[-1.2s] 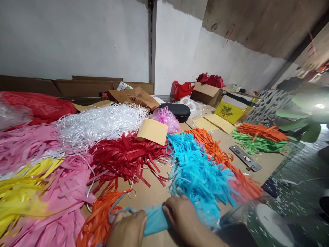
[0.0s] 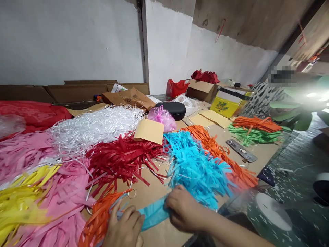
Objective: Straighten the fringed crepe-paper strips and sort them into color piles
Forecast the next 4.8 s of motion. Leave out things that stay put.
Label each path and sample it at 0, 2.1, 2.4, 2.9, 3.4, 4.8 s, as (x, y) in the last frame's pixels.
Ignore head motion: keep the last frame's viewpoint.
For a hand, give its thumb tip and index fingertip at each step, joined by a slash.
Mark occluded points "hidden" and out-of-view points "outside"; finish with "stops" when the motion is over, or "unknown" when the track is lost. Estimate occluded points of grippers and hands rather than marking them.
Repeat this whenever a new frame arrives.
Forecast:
left hand: (140, 229)/(146, 221) (153, 235)/(149, 217) (145, 221)/(150, 223) (131, 225)/(144, 227) (133, 227)/(142, 226) (140, 221)/(143, 224)
right hand: (175, 214)/(166, 210) (163, 233)/(165, 220) (164, 213)/(168, 214) (168, 215)/(169, 217) (169, 224)/(172, 222) (165, 211)/(166, 214)

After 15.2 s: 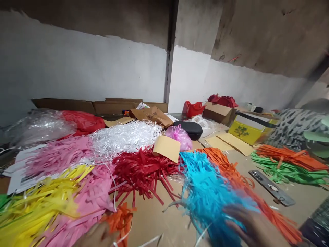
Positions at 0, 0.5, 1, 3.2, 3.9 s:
blue fringed crepe-paper strip: (216, 223) (104, 241) stops
red fringed crepe-paper strip: hidden (146, 166) (145, 169) (160, 221) (159, 222)
right hand: (222, 218)/(221, 216) (152, 170)/(154, 168) (151, 173)/(155, 169) (175, 229)/(177, 237) (171, 213)/(171, 219)

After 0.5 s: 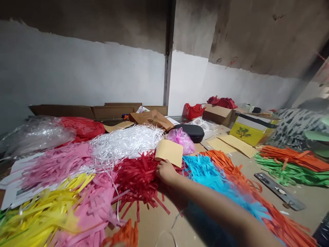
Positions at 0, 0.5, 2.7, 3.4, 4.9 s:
red fringed crepe-paper strip: (150, 172) (149, 175) (167, 231) (166, 233) (163, 218)
right hand: (156, 175)/(158, 173) (155, 179)/(159, 174) (184, 241)/outside (178, 223)/(179, 229) (177, 216)/(177, 219)

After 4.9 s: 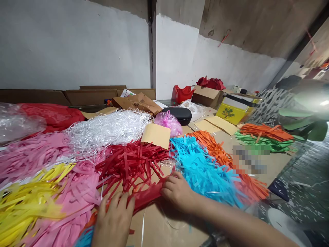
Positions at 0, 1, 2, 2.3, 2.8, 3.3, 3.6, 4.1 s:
red fringed crepe-paper strip: (148, 196) (154, 208) (155, 205) (153, 206) (153, 203) (154, 204) stops
left hand: (124, 217)/(135, 199) (143, 221)/(146, 219) (145, 211)/(148, 213) (142, 213)/(144, 216) (142, 214)/(143, 215) (141, 211)/(149, 209) (145, 207)/(149, 209) (143, 211)/(143, 213)
right hand: (161, 192)/(161, 194) (166, 202)/(168, 202) (163, 201)/(162, 198) (163, 201)/(162, 197) (164, 196)/(166, 194) (159, 196)/(160, 195) (159, 200)/(160, 197) (162, 199)/(164, 196)

